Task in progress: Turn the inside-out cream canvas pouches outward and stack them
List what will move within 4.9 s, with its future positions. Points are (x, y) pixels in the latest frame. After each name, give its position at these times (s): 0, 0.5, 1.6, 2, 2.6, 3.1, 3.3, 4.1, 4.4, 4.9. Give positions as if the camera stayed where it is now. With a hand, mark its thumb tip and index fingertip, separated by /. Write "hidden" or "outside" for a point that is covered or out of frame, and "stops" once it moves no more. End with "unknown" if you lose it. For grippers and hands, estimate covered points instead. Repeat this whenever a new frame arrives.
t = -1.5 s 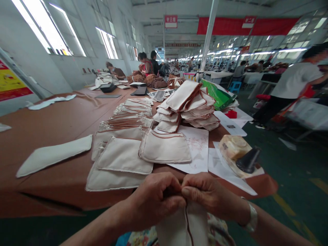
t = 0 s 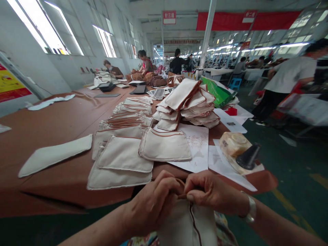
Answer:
cream canvas pouch with brown trim: (187, 219) (187, 219) (174, 216) (169, 219) (177, 205) (180, 206) (176, 206) (183, 215) (182, 218) (173, 203)
left hand: (173, 194)/(180, 194) (186, 199)/(174, 209) (163, 216)/(165, 197) (176, 217)/(167, 195) (174, 186)/(174, 194) (175, 184)/(172, 191) (172, 166)/(176, 184) (186, 195)/(177, 206) (179, 183)/(176, 204) (172, 181)/(163, 195)
right hand: (188, 196)/(188, 200) (188, 200)/(195, 206) (203, 205)/(195, 194) (180, 201)/(183, 198) (178, 172)/(181, 183) (181, 182)/(179, 184) (183, 184)/(178, 187) (184, 197)/(190, 204) (187, 198)/(193, 204) (181, 176)/(175, 159)

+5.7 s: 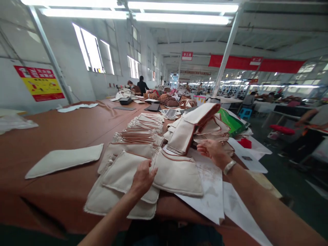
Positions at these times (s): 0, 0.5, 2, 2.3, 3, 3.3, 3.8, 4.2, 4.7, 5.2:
cream canvas pouch with brown trim: (177, 174) (182, 177) hidden outside outside outside outside outside outside outside
left hand: (155, 168)/(152, 164) (169, 174)/(168, 169) (180, 184)/(181, 184) (192, 213)/(203, 228) (190, 245)/outside (188, 235)/(190, 244) (190, 228)/(191, 239) (191, 226)/(192, 236) (191, 235)/(195, 242) (192, 238)/outside
right hand: (200, 141)/(198, 142) (181, 166)/(177, 156) unknown

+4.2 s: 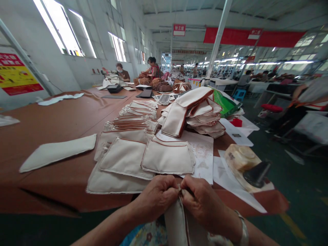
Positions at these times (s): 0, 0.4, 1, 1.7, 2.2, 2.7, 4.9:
cream canvas pouch with brown trim: (183, 221) (185, 225) (190, 229) (189, 233) (190, 238) (198, 238) (168, 227)
left hand: (178, 192)/(180, 199) (177, 198)/(181, 203) (179, 200)/(187, 208) (184, 208)/(185, 215) (194, 209)/(187, 219) (197, 213)/(191, 227) (165, 213)/(162, 205)
right hand: (185, 192)/(185, 196) (184, 195)/(186, 200) (184, 201)/(188, 204) (189, 204)/(188, 208) (206, 232)/(190, 221) (204, 211)/(211, 228) (193, 229)/(195, 222)

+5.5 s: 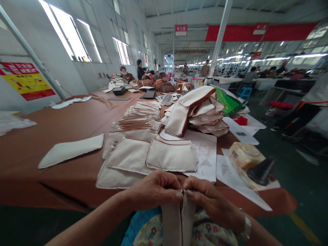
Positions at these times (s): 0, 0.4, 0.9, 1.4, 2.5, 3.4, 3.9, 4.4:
cream canvas pouch with brown trim: (179, 217) (185, 218) (186, 219) (187, 224) (186, 225) (188, 223) (160, 199) (192, 94)
left hand: (187, 197)/(182, 202) (182, 195)/(183, 202) (186, 197)/(183, 202) (188, 187)/(186, 204) (190, 203)/(186, 208) (193, 197)/(177, 208) unknown
right hand: (187, 193)/(188, 201) (186, 191)/(188, 196) (186, 194)/(188, 197) (196, 207)/(192, 212) (208, 204)/(199, 207) (195, 199)/(202, 207) (171, 235)/(166, 217) (205, 102)/(202, 105)

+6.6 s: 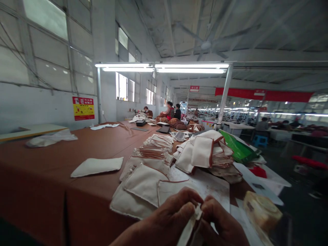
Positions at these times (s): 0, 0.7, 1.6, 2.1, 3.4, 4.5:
cream canvas pouch with brown trim: (191, 229) outside outside outside outside outside
left hand: (195, 205)/(202, 209) outside outside (195, 233)/(194, 239) (209, 241)/outside (193, 211)/outside

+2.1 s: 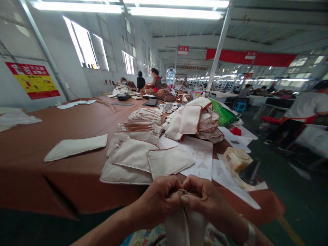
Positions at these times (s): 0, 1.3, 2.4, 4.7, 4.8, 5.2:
cream canvas pouch with brown trim: (184, 222) (188, 235) (185, 237) (162, 205) (167, 206) (134, 223)
left hand: (182, 197)/(180, 201) (196, 204)/(187, 216) (179, 180)/(182, 216) (138, 203)/(143, 201) (159, 198)/(159, 196) (177, 210)/(173, 200)
right hand: (183, 199)/(186, 199) (198, 210)/(197, 218) (196, 213)/(199, 222) unknown

